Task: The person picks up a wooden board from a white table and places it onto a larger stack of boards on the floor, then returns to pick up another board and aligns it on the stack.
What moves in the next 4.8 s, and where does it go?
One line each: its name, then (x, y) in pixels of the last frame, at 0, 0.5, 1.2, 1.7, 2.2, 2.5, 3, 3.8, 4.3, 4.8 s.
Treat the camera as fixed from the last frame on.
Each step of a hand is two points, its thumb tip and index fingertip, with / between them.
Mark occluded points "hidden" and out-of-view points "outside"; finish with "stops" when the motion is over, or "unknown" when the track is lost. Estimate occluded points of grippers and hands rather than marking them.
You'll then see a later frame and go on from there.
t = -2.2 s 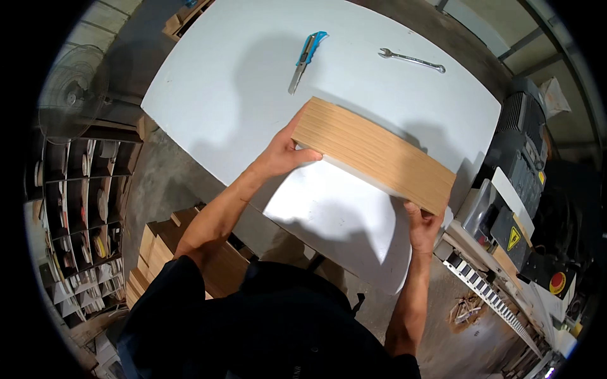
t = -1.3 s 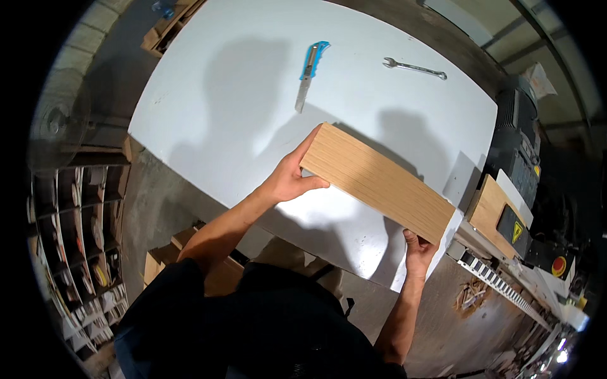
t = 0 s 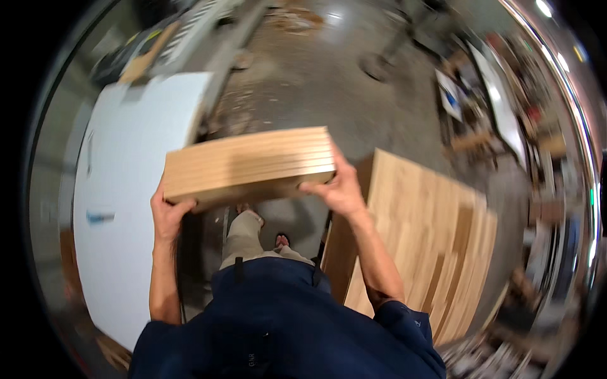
stack of wooden boards: (249, 167) (332, 292) (367, 313) (407, 257) (438, 220) (440, 221) (444, 222) (441, 278) (442, 278) (445, 281)
left hand: (193, 202)/(182, 168) (320, 270)/(332, 252) (379, 293)/(384, 285) (423, 235)/(421, 230) (450, 201)/(445, 197) (450, 202)/(444, 197) (452, 202)/(447, 198) (452, 260)/(447, 253) (453, 259)/(450, 254) (454, 261)/(453, 257)
right hand: (302, 185)/(323, 138) (342, 321)/(356, 312) (366, 336)/(369, 333) (411, 282)/(412, 281) (444, 240)/(440, 242) (440, 243)/(436, 245) (442, 242)/(438, 243) (436, 302)/(433, 301) (435, 300)/(433, 303) (439, 306)/(438, 309)

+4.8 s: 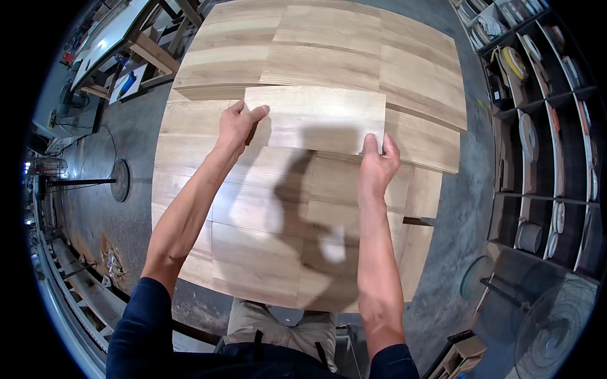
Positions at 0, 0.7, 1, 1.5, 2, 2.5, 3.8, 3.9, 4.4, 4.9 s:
light wood-grain board: hidden (421, 157) (416, 146) (412, 138) (415, 137) stops
left hand: (266, 112)/(262, 110) (381, 167)/(381, 164) (368, 153)/(371, 154) (386, 147)/(388, 148) (254, 161)/(238, 156) (261, 129)/(262, 126) (257, 119)/(257, 124) (237, 131)/(242, 136) (337, 150)/(342, 155) (308, 158)/(312, 154)
right hand: (369, 139)/(379, 132) (459, 181)/(457, 176) (454, 168)/(453, 163) (467, 155)/(455, 148) (388, 176)/(378, 174) (364, 137)/(352, 138) (455, 148)/(452, 154) (457, 148)/(453, 153) (463, 213)/(454, 209) (451, 245)/(445, 242)

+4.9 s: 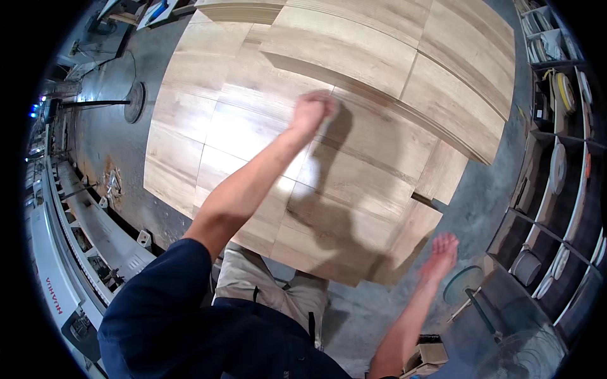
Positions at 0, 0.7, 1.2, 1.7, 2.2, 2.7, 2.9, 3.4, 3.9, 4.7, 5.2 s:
stack of wooden boards: (340, 54) (339, 55) (340, 53) (339, 52) (339, 52) (339, 52) (339, 52) (339, 52) (341, 50) (325, 49) (325, 49)
left hand: (326, 97)/(331, 94) (279, 68)/(283, 61) (275, 66)/(279, 58) (273, 67)/(279, 65) (297, 84)/(303, 87) (381, 108)/(387, 108) (373, 107)/(380, 109) (358, 96)/(359, 103) (282, 34)/(274, 42) (275, 180)/(253, 165) (183, 305)/(178, 306)
right hand: (456, 242)/(450, 235) (508, 169)/(484, 154) (509, 173)/(489, 160) (500, 164)/(488, 134) (498, 164)/(487, 132) (486, 169)/(455, 145) (476, 159)/(446, 147) (438, 141)/(427, 137) (490, 136)/(485, 133) (458, 172)/(462, 165) (249, 240)/(252, 231)

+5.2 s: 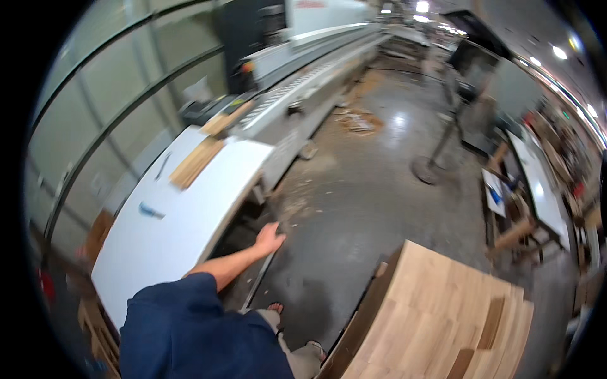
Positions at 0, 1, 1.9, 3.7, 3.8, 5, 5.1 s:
light wood-grain board: (201, 165) (196, 175) hidden hidden hidden outside outside
left hand: (284, 237)/(278, 223) (189, 202)/(195, 190) outside unknown
right hand: (360, 336)/(361, 334) (312, 274)/(311, 273) unknown

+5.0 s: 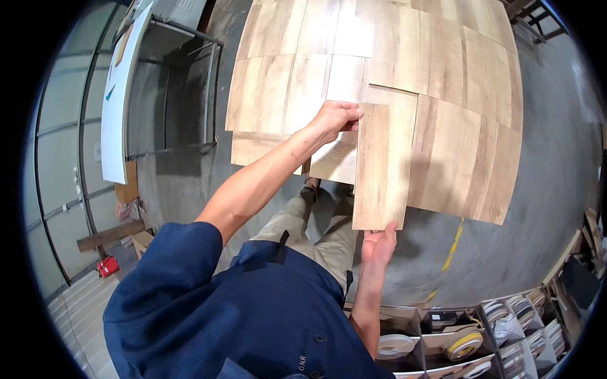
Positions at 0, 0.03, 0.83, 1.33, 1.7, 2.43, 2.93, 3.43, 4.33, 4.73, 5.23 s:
light wood-grain board: (383, 166) (382, 163) (384, 142) (386, 142) (387, 141) (369, 142) (369, 142) (369, 142) (369, 142) (371, 145) (360, 143)
left hand: (361, 112)/(363, 113) (361, 110)/(363, 111) (370, 120)/(364, 105) (370, 118)/(364, 103) (371, 112)/(360, 101) (367, 60)/(377, 67) (354, 63)/(371, 67) (306, 140)/(311, 143) (214, 203)/(221, 205) (214, 210)/(219, 212) (217, 201)/(223, 204)
right hand: (397, 222)/(391, 211) (397, 220)/(390, 210) (390, 203)/(381, 204) (394, 203)/(384, 201) (397, 203)/(386, 200) (397, 238)/(390, 235) (390, 257)/(385, 254) (388, 224)/(382, 224) (355, 206)/(350, 212) (370, 178)/(371, 185) (368, 181)/(364, 191)

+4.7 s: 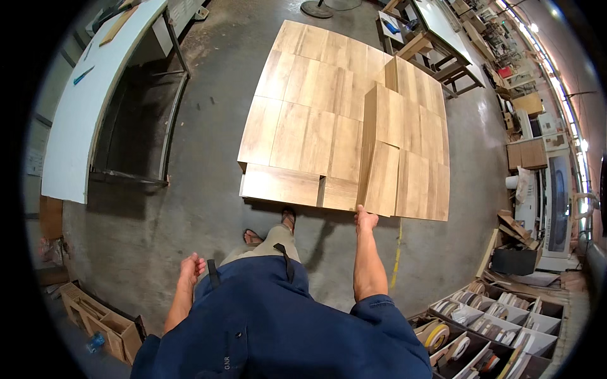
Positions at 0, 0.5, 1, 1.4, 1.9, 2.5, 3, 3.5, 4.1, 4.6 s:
left hand: (194, 253)/(199, 256) (206, 242)/(210, 245) (216, 257)/(220, 259) (209, 267)/(212, 267) (170, 240)/(175, 241) (152, 235)/(157, 236) (132, 279)/(139, 278) (119, 297)/(124, 295) (74, 257)/(77, 256) (60, 222)/(63, 224)
right hand: (360, 207)/(360, 213) (362, 208)/(360, 216) (353, 190)/(359, 191) (363, 171)/(361, 175) (291, 179)/(288, 185) (253, 173)/(254, 178) (119, 146)/(129, 137) (105, 157)/(118, 142) (113, 152)/(121, 149) (69, 136)/(75, 128)

